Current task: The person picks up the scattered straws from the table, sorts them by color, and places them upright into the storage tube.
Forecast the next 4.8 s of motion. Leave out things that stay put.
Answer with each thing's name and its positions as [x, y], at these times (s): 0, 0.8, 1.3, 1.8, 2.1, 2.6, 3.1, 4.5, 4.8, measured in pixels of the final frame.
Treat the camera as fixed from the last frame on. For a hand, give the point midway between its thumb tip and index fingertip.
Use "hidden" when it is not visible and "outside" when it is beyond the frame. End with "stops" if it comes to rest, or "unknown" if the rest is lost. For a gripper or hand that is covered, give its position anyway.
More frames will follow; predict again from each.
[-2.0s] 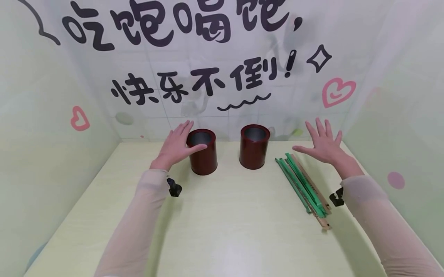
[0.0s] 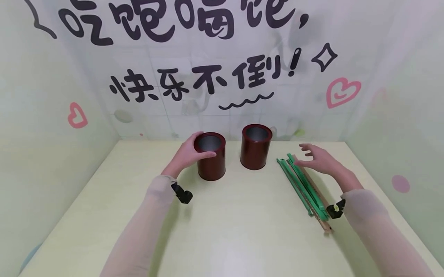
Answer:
dark red storage tube: [211, 157] [215, 159] [216, 160] [216, 160] [217, 159] [216, 160] [217, 160] [221, 162] [221, 162]
green wrapped straw: hidden hidden hidden [302, 183] [302, 183] [298, 173] [289, 161] [244, 136] [232, 149]
left hand: [202, 142] [208, 145] [208, 146] [208, 146] [208, 146] [208, 146] [208, 146] [214, 147] [214, 147]
right hand: [290, 154] [285, 164] [284, 172] [290, 182] [289, 181] [288, 170] [282, 155] [240, 132] [243, 137]

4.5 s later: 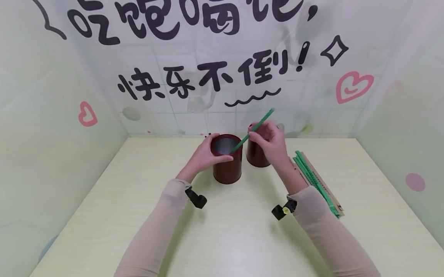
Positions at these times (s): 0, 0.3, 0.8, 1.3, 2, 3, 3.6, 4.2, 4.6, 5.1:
green wrapped straw: [250, 134] [238, 146] stops
green wrapped straw: hidden hidden hidden hidden [316, 181] [316, 181] [315, 168] [309, 148] [296, 136] [283, 119]
right hand: [246, 129] [248, 134] [267, 141] [287, 150] [305, 166] [309, 180] [308, 167] [301, 152] [287, 143] [263, 131]

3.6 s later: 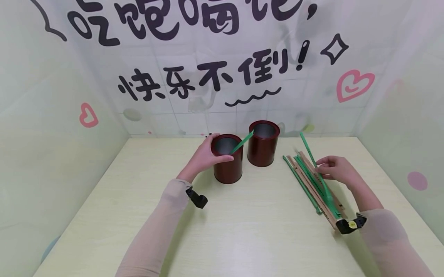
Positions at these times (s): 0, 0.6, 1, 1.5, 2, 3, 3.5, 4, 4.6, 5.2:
green wrapped straw: [316, 167] [309, 147] [296, 135] [283, 119] [249, 140] [244, 142] stops
right hand: [309, 166] [302, 152] [288, 142] [263, 131] [239, 133] [281, 143] [302, 158] [309, 173] [313, 185] [314, 186]

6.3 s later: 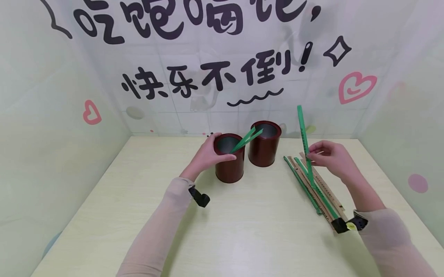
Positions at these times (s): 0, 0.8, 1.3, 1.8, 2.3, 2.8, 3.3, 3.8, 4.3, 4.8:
green wrapped straw: [307, 148] [264, 118] [240, 138] stops
green wrapped straw: [318, 190] [318, 190] [318, 190] [318, 190] [318, 190] [318, 190] [318, 190] [316, 187] [316, 180] [309, 160]
right hand: [301, 153] [251, 129] [240, 133] [254, 135] [274, 140] [292, 151] [302, 166] [305, 180] [307, 174] [301, 153]

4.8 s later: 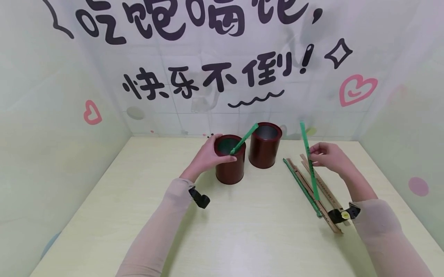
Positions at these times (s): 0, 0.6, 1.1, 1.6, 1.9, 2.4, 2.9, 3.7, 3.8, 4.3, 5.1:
green wrapped straw: [310, 162] [286, 134] [269, 119] [263, 116] [257, 123] [246, 139] [240, 146] stops
right hand: [302, 155] [280, 133] [263, 121] [255, 118] [249, 123] [249, 131] [260, 135] [281, 149] [282, 151] [287, 161] [291, 180]

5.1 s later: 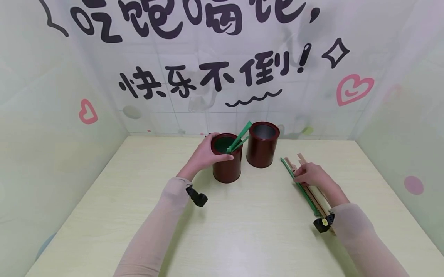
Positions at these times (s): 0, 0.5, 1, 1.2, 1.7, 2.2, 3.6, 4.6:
green wrapped straw: [300, 186] [298, 187] [297, 185] [296, 179] [289, 155] [272, 101] [238, 142] hidden
right hand: [289, 179] [287, 182] [286, 180] [285, 173] [282, 149] [263, 106] [231, 112] [258, 115]

